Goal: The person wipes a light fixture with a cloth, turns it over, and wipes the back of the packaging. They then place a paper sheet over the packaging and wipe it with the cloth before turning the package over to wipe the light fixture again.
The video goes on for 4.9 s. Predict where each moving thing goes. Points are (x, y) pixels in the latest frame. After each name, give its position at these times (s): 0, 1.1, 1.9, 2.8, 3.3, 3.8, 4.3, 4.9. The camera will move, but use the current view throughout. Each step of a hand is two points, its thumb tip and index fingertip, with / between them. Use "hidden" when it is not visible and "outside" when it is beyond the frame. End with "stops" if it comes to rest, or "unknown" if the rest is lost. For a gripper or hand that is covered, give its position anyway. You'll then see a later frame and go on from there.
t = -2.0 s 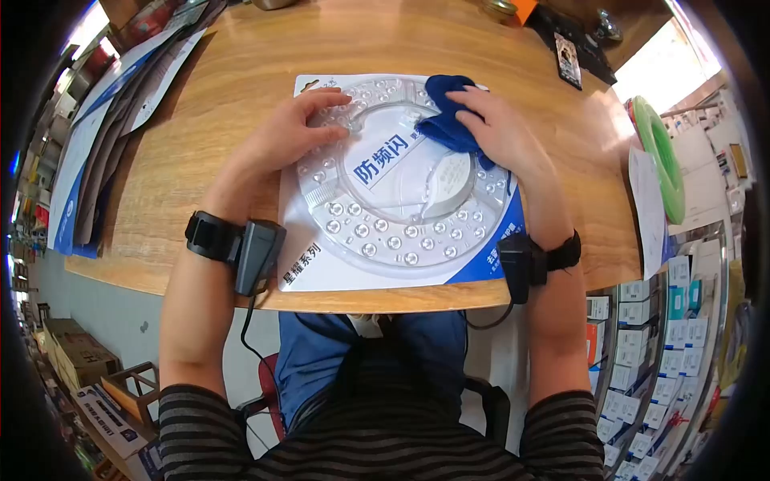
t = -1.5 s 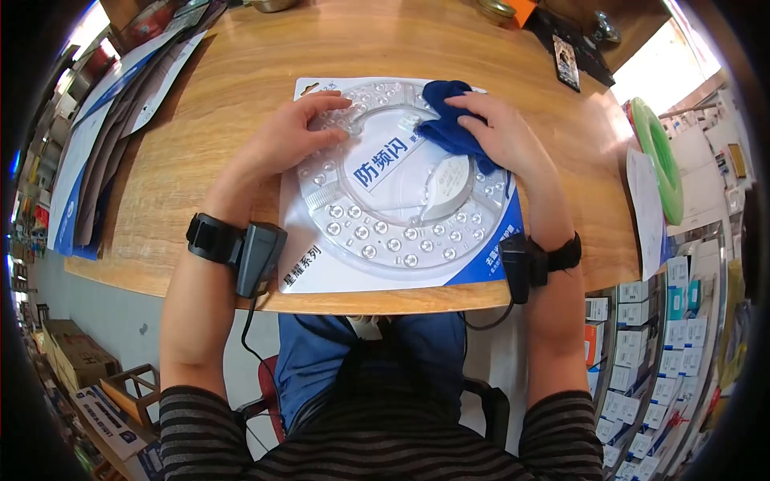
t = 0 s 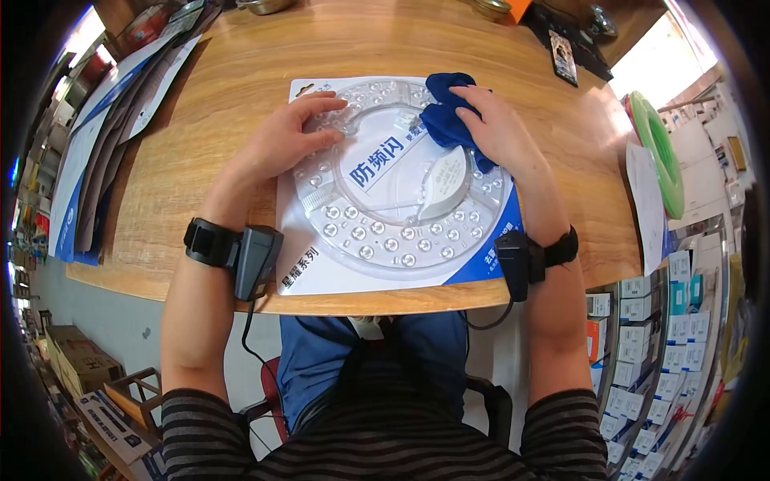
blue cloth: (452, 113) (429, 118) (431, 119) (448, 112) (417, 135) (446, 90) (445, 106) (403, 127)
right hand: (463, 109)/(457, 90) (442, 134)/(425, 105) (444, 121)/(435, 97) (456, 111)/(457, 88) (429, 141)/(416, 113) (457, 81)/(460, 56) (459, 97)/(456, 83) (424, 132)/(415, 109)

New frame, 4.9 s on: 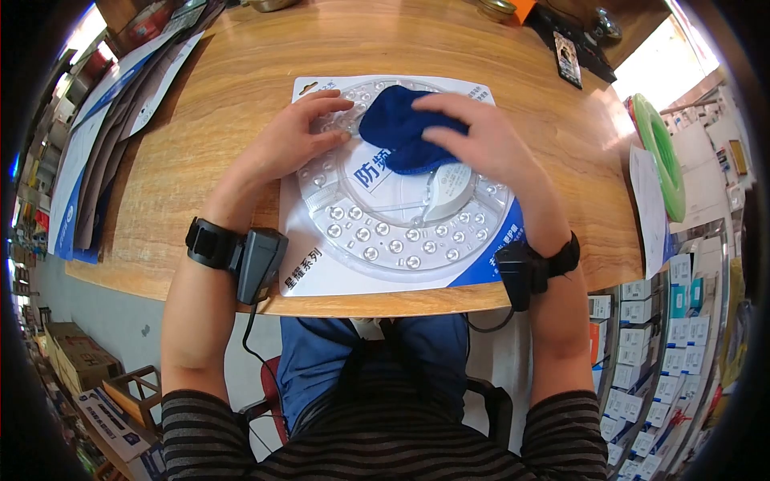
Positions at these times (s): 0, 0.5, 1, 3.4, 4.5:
blue cloth: (409, 127) (407, 128) (448, 97) hidden hidden
right hand: (429, 133)/(421, 109) (428, 137)/(417, 110) (466, 88)/(464, 69) unknown

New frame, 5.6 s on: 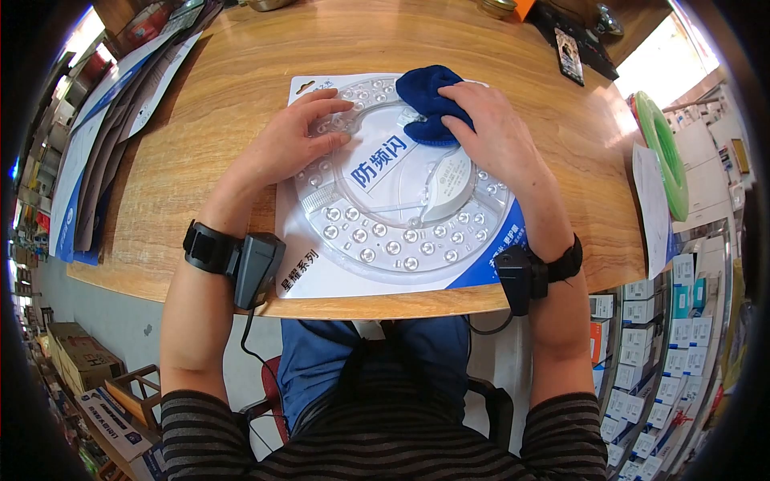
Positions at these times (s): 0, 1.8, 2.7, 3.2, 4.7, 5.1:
blue cloth: hidden hidden (393, 136) (417, 116) (400, 131) (386, 162)

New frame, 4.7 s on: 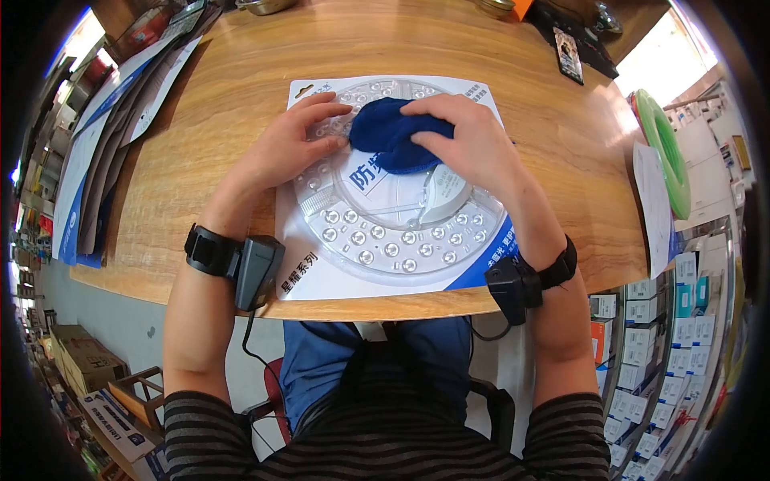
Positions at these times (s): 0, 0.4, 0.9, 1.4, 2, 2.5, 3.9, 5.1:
blue cloth: (397, 133) (383, 164) (410, 112) (389, 165) (378, 172) (377, 163) (382, 144) (381, 146)
right hand: (416, 143)/(402, 114) (390, 191)/(369, 165) (422, 119)/(418, 95) (405, 175)/(383, 147) (396, 187)/(370, 156) (396, 166)/(380, 133) (399, 155)/(386, 129) (401, 168)/(384, 137)

